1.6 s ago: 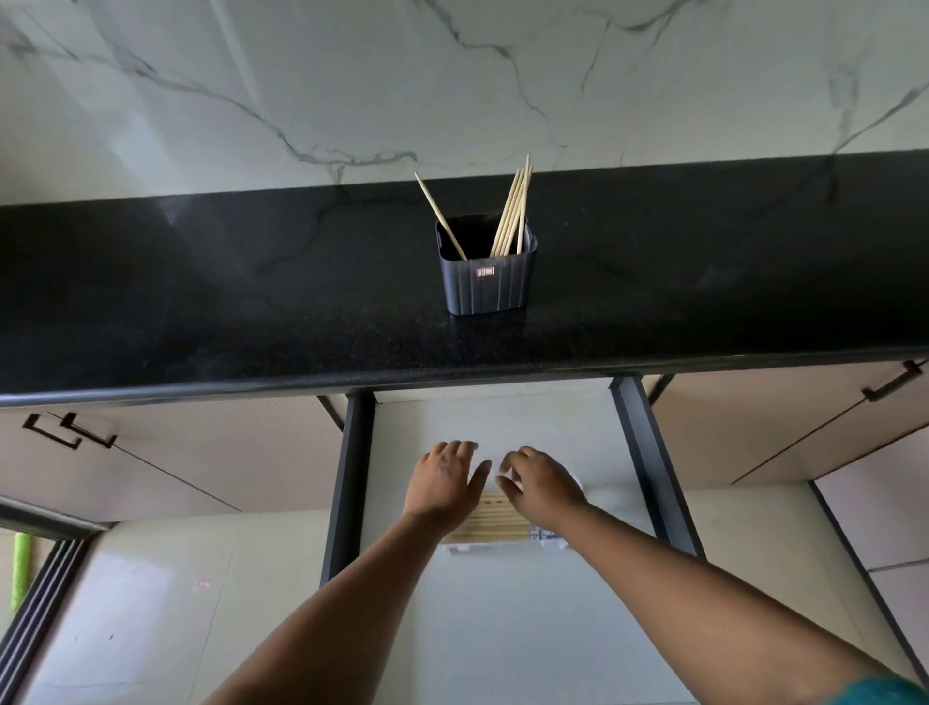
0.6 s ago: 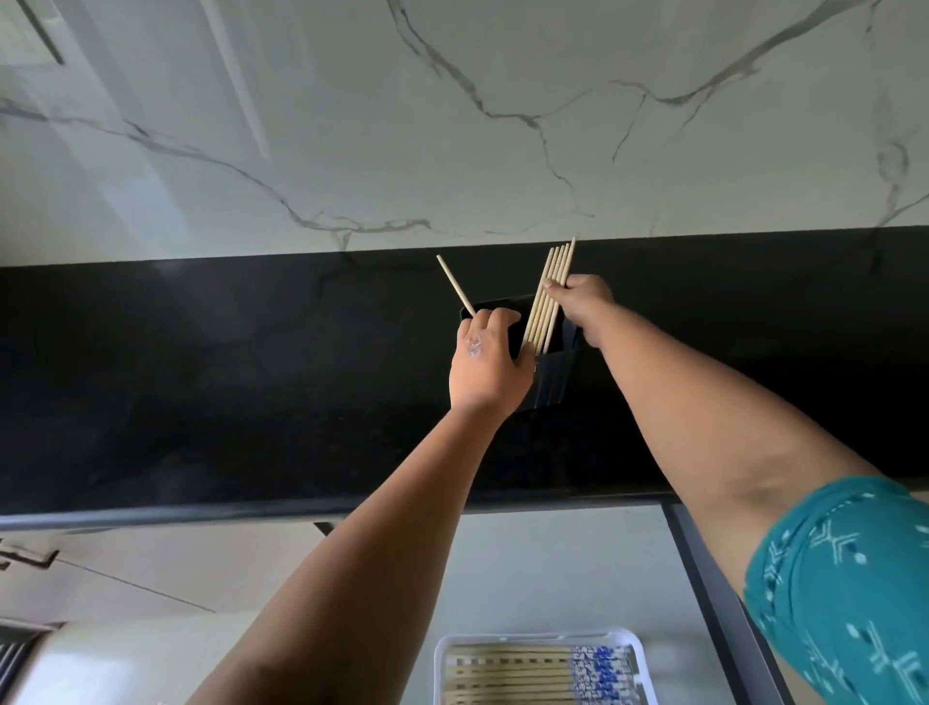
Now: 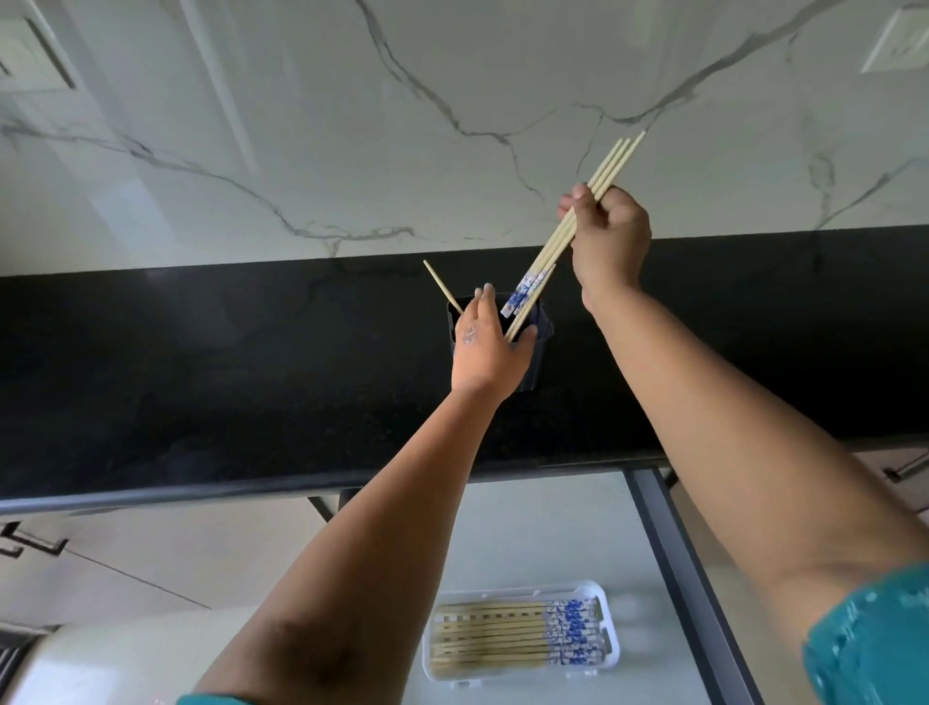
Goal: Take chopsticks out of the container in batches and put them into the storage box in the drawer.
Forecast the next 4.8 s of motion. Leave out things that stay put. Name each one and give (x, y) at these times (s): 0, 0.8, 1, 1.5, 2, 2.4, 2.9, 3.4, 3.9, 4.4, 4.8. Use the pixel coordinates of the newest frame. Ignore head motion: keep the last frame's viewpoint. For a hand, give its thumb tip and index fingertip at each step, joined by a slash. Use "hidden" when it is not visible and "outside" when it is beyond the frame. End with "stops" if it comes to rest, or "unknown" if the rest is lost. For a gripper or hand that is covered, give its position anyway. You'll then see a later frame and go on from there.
bunch of wooden chopsticks with blue-patterned ends: (569, 228) (496, 596) (501, 616) (494, 620) hidden hidden hidden hidden hidden hidden hidden
left hand: (532, 326)/(487, 284) (497, 570)/(508, 559) (409, 587)/(423, 574) (429, 638)/(435, 639) (464, 648)/(449, 608) (470, 644)/(434, 601) (411, 592)/(429, 613) (411, 601)/(426, 627) (409, 612)/(423, 643) (415, 613)/(429, 645) (439, 615)/(402, 604)
right hand: (579, 190)/(564, 206) (557, 634)/(533, 598) (582, 629)/(552, 601) (559, 614)/(545, 590) (532, 648)/(542, 612) (616, 635)/(611, 606) (604, 583)/(591, 595) (612, 580)/(601, 602) (625, 585)/(612, 624) (619, 588)/(613, 624) (616, 597)/(629, 612)

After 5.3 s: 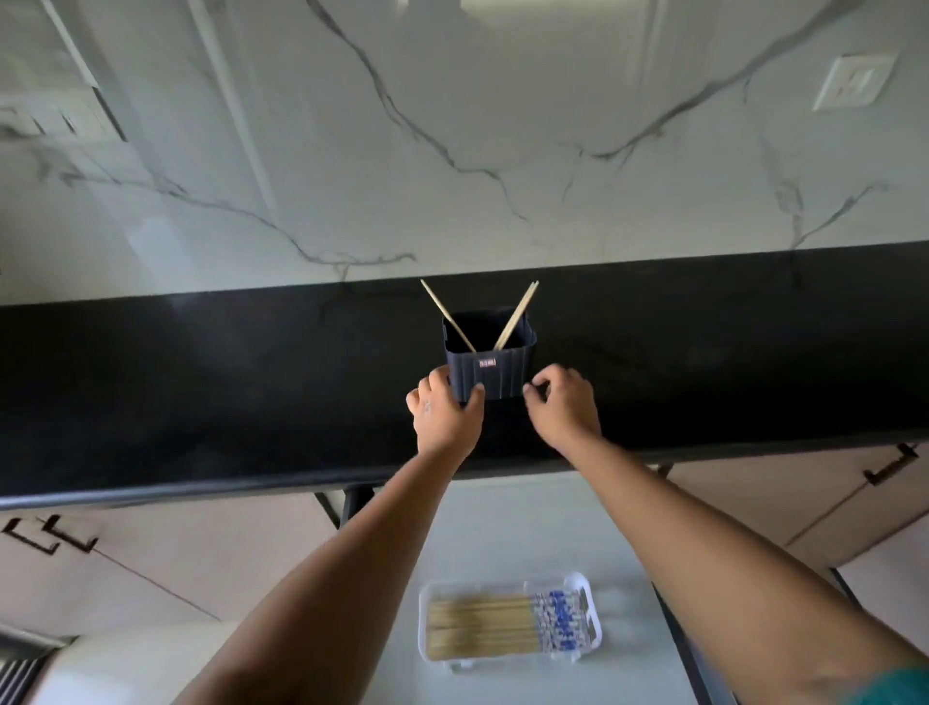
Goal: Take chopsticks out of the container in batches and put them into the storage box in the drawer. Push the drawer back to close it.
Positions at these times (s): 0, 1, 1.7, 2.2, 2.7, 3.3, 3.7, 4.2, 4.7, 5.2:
bunch of wooden chopsticks with blue-patterned ends: (512, 323) (494, 312) (491, 296) (449, 384) (492, 613) (490, 619) hidden hidden hidden hidden
white plastic storage box: (509, 621) (509, 621) (509, 621) (509, 621) (509, 621) (509, 621) (505, 620) (508, 630) (507, 643) (507, 643)
left hand: (475, 386)/(446, 371) (484, 299)/(466, 289) (485, 277)/(488, 283) (425, 354)/(442, 358) (435, 624)/(435, 611) (422, 624)/(432, 628) (415, 634)/(428, 635) (416, 658)/(422, 649) (386, 649)/(378, 628) outside
right hand: (526, 385)/(535, 385) (494, 284)/(500, 299) (491, 304)/(496, 290) (479, 401)/(487, 400) (556, 624)/(540, 600) (536, 624)/(525, 592) (570, 617)/(578, 590) (592, 638)/(592, 625) (615, 682)/(630, 649) outside

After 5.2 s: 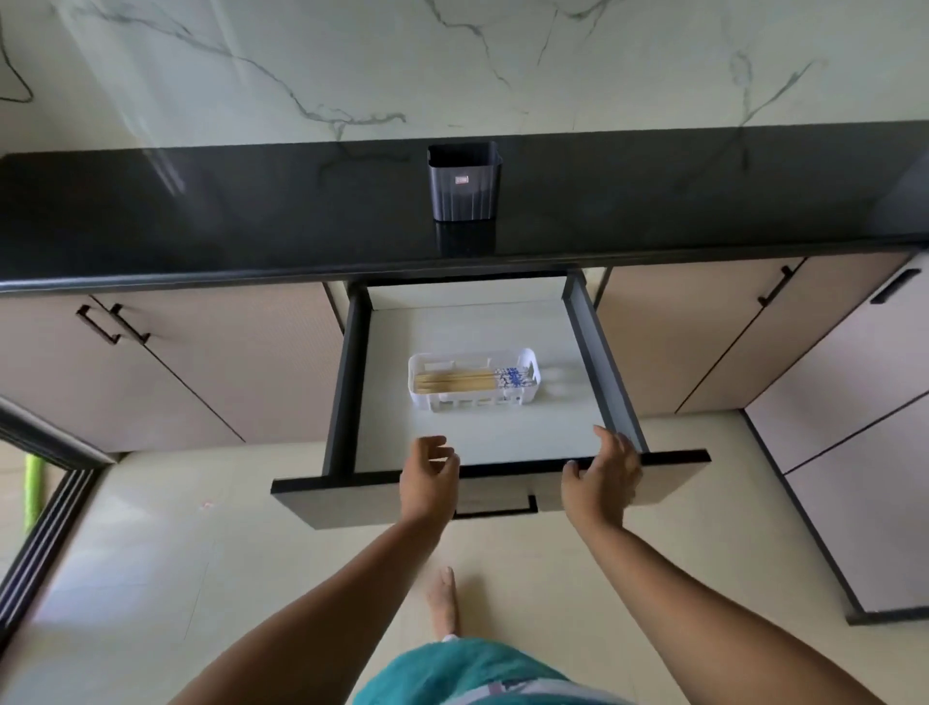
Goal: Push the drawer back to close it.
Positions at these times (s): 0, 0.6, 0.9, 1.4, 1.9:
kitchen drawer with dark rails: (479, 395) (478, 376) (475, 332) (471, 327) (472, 323)
left hand: (450, 454)/(442, 440) (453, 455)/(454, 450) (442, 376)/(446, 373) (437, 298)/(415, 285) (458, 297)/(441, 282)
right hand: (576, 466)/(598, 430) (554, 475)/(548, 461) (536, 402)/(526, 387) (515, 304)/(522, 288) (496, 299)/(506, 283)

